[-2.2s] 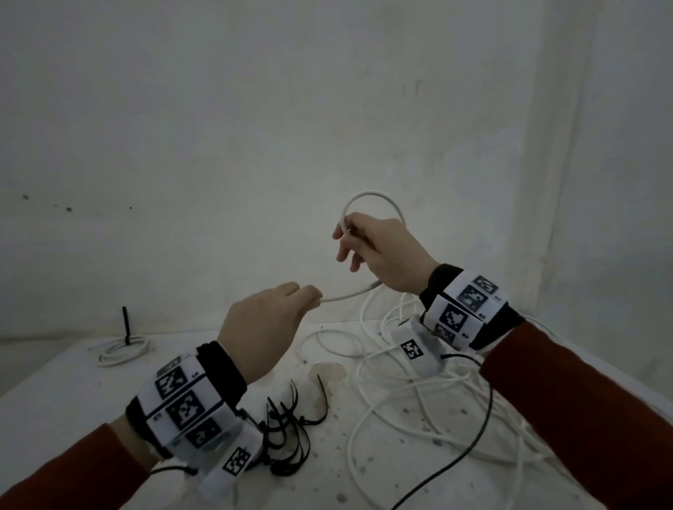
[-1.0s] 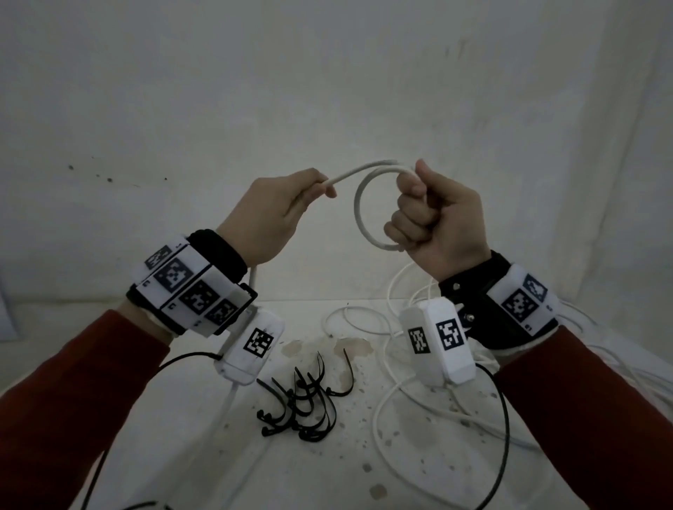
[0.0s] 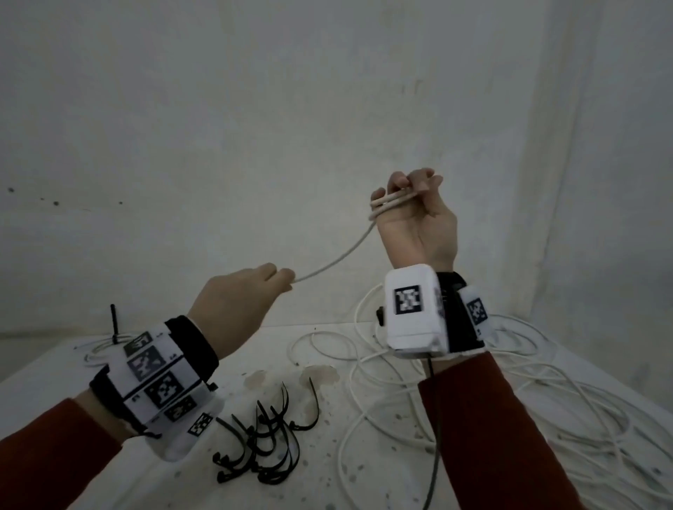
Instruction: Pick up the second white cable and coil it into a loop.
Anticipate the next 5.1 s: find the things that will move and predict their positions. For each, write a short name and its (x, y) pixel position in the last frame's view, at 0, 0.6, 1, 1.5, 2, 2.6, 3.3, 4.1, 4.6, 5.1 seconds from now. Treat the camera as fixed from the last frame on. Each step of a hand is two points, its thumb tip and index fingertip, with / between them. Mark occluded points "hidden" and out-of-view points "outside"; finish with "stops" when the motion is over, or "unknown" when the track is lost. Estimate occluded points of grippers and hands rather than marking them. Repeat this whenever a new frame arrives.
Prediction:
white cable: (376, 213) (336, 247) (318, 276) (357, 254) (387, 220) (385, 228) (305, 283) (301, 272) (269, 249) (280, 245)
left hand: (265, 305)/(280, 287) (289, 276)/(284, 269) (315, 271)/(328, 260) (293, 244)/(297, 267) (278, 277)/(279, 274) (288, 316)/(305, 299) (271, 255)/(279, 253) (288, 242)/(296, 263) (228, 224)/(243, 241) (247, 233)/(262, 255)
right hand: (425, 179)/(425, 178) (312, 267)/(315, 282) (324, 263)/(351, 303) (378, 220)/(401, 257) (433, 206)/(436, 229) (407, 194)/(395, 199) (310, 255)/(311, 312) (337, 232)/(320, 274) (285, 287)/(289, 275) (304, 269)/(285, 269)

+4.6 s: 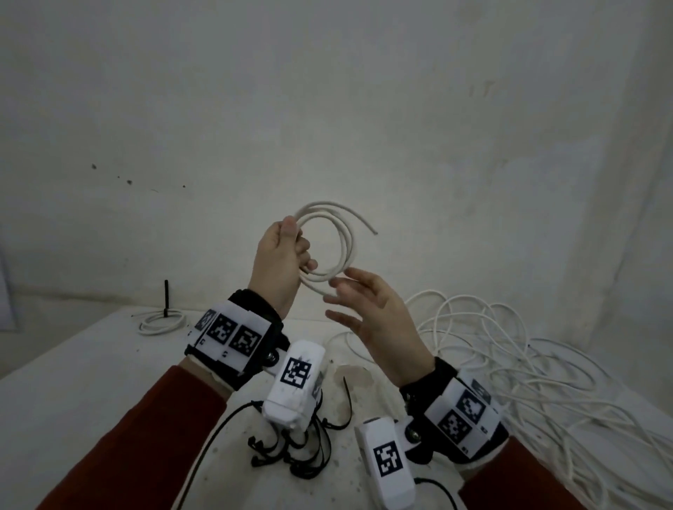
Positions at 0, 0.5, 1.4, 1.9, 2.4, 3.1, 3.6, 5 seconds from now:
white cable: (326, 244) (338, 241) (326, 304) (326, 315) (322, 336) (328, 336) (324, 348) (313, 346)
left hand: (289, 216)/(302, 234) (308, 226)/(320, 250) (293, 277)/(304, 287) (319, 289)/(321, 295) (309, 306)/(318, 317) (313, 311)/(318, 322) (317, 316)/(316, 328) (305, 305)/(300, 329)
right hand: (340, 285)/(342, 272) (359, 269)/(340, 266) (364, 288)/(365, 282) (359, 301)/(355, 302) (345, 322)/(342, 323) (342, 306)/(337, 325) (340, 312)/(335, 337) (337, 323)/(327, 321)

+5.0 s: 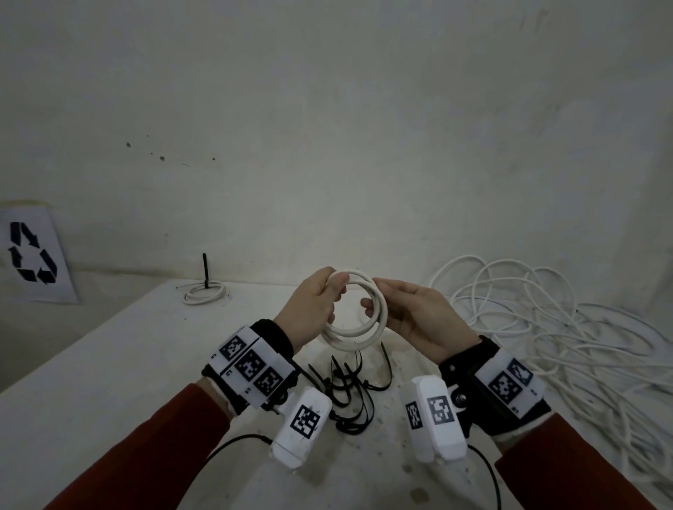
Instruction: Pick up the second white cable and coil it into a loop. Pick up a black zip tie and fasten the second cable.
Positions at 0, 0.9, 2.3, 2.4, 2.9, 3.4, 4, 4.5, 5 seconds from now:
white cable: (354, 310) (361, 311) (356, 318) (355, 320) (344, 328) (327, 330) (330, 319) (351, 319) (364, 328)
black zip tie: (389, 371) (389, 371) (389, 371) (389, 371) (389, 371) (367, 384) (377, 313) (346, 277) (364, 294)
left hand: (344, 270)/(340, 294) (349, 272)/(343, 294) (345, 284)/(352, 300) (343, 281)/(350, 301) (332, 291)/(331, 305) (316, 292)/(317, 296) (316, 284)/(316, 294) (339, 273)/(336, 284) (355, 288)/(350, 295)
right hand: (378, 287)/(367, 285) (372, 290)/(363, 294) (372, 295)/(366, 294) (371, 295)/(366, 295) (365, 302)/(359, 318) (370, 389)/(369, 381) (386, 298)/(382, 290) (357, 304)/(363, 296) (373, 288)/(377, 281)

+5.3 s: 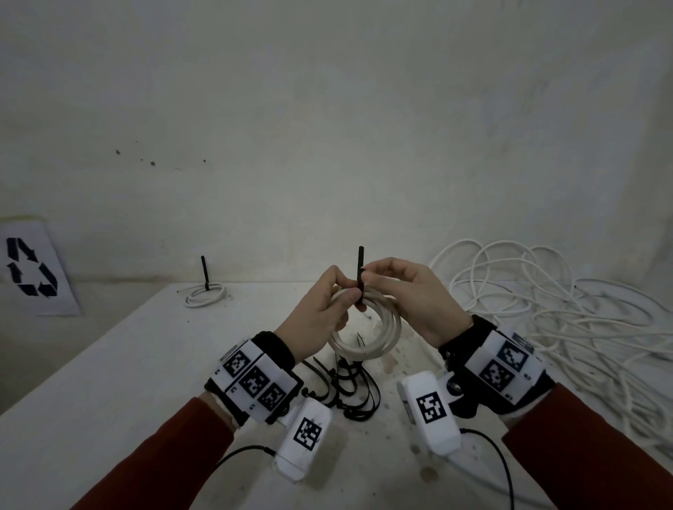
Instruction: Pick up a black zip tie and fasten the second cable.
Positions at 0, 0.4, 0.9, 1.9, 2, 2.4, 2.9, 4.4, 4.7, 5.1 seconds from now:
white cable: (366, 323) (369, 329) (368, 319) (371, 322) (370, 322) (368, 326) (355, 306) (352, 290) (357, 290) (356, 284)
black zip tie: (361, 278) (363, 280) (357, 278) (368, 285) (369, 286) (372, 288) (366, 281) (367, 269) (368, 269) (367, 275)
left hand: (354, 291)/(349, 296) (352, 292)/(349, 299) (350, 282)/(347, 289) (360, 289)/(356, 295) (360, 289)/(359, 295) (365, 293)/(364, 296) (358, 284)/(350, 288) (352, 268)/(352, 270) (354, 271)/(360, 270) (360, 272)/(364, 269)
right hand: (364, 273)/(363, 269) (370, 273)/(375, 264) (374, 274)/(371, 270) (367, 263)/(373, 269) (369, 264)/(372, 269) (374, 267)/(389, 250) (368, 274)/(367, 294) (366, 274)/(352, 284) (370, 268)/(355, 282) (371, 263)/(351, 278)

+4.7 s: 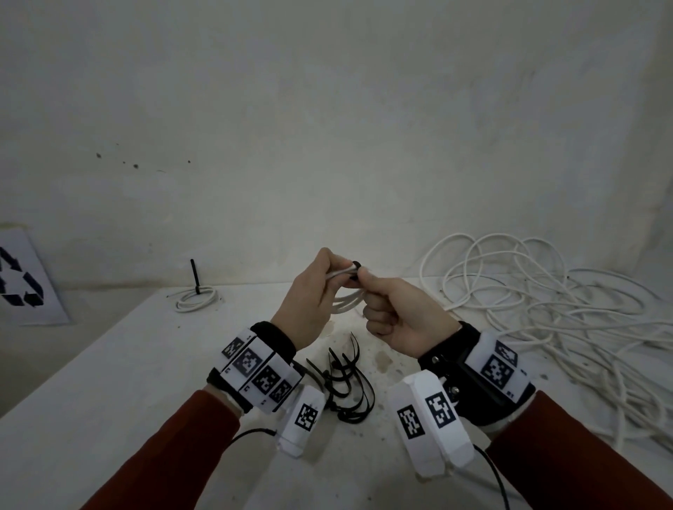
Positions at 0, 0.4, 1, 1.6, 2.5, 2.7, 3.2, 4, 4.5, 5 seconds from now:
white cable: (346, 291) (345, 285) (342, 290) (335, 274) (329, 288) (329, 290) (326, 294) (308, 272) (306, 284) (305, 284)
black zip tie: (355, 270) (355, 276) (343, 259) (347, 248) (338, 263) (339, 264) (336, 264) (316, 253) (322, 260) (329, 247)
left hand: (343, 271)/(349, 271) (348, 272)/(353, 268) (327, 252)/(322, 244) (308, 273)/(318, 259) (313, 274)/(323, 280) (311, 274)/(322, 281) (302, 258)/(315, 273) (303, 282)/(301, 281) (295, 288)/(305, 275) (292, 257)/(304, 272)
right hand: (359, 268)/(344, 283) (360, 263)/(341, 278) (356, 282)/(353, 284) (359, 273)/(350, 279) (348, 285)/(343, 290) (349, 288)/(340, 291) (349, 292)/(343, 302) (325, 274)/(322, 275) (329, 258)/(318, 266) (331, 254)/(318, 266)

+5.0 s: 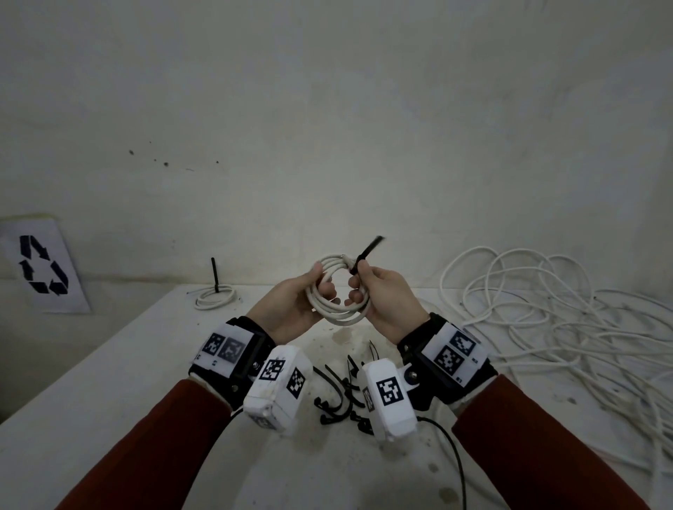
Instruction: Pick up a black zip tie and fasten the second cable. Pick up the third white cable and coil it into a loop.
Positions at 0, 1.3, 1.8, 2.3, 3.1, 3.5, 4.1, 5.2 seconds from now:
white cable: (339, 290) (308, 280) (275, 285) (248, 293) (256, 296) (263, 298) (263, 298) hidden
black zip tie: (365, 254) (321, 247) (285, 261) (253, 271) (262, 275) (268, 277) (268, 277) hidden
white cable: hidden hidden hidden hidden (443, 441) (443, 441) (502, 330) (457, 175)
left hand: (321, 262)/(333, 278) (292, 283)/(290, 275) (267, 287)/(265, 284) (231, 284)/(228, 288) (285, 263)/(287, 263) (446, 319)/(447, 320) (482, 324)/(489, 337) (446, 162)/(446, 191)
right hand: (359, 261)/(345, 272) (325, 287)/(321, 275) (282, 289)/(286, 287) (255, 291)/(258, 290) (319, 259)/(319, 257) (465, 308)/(463, 312) (512, 340)/(513, 346) (453, 169)/(457, 178)

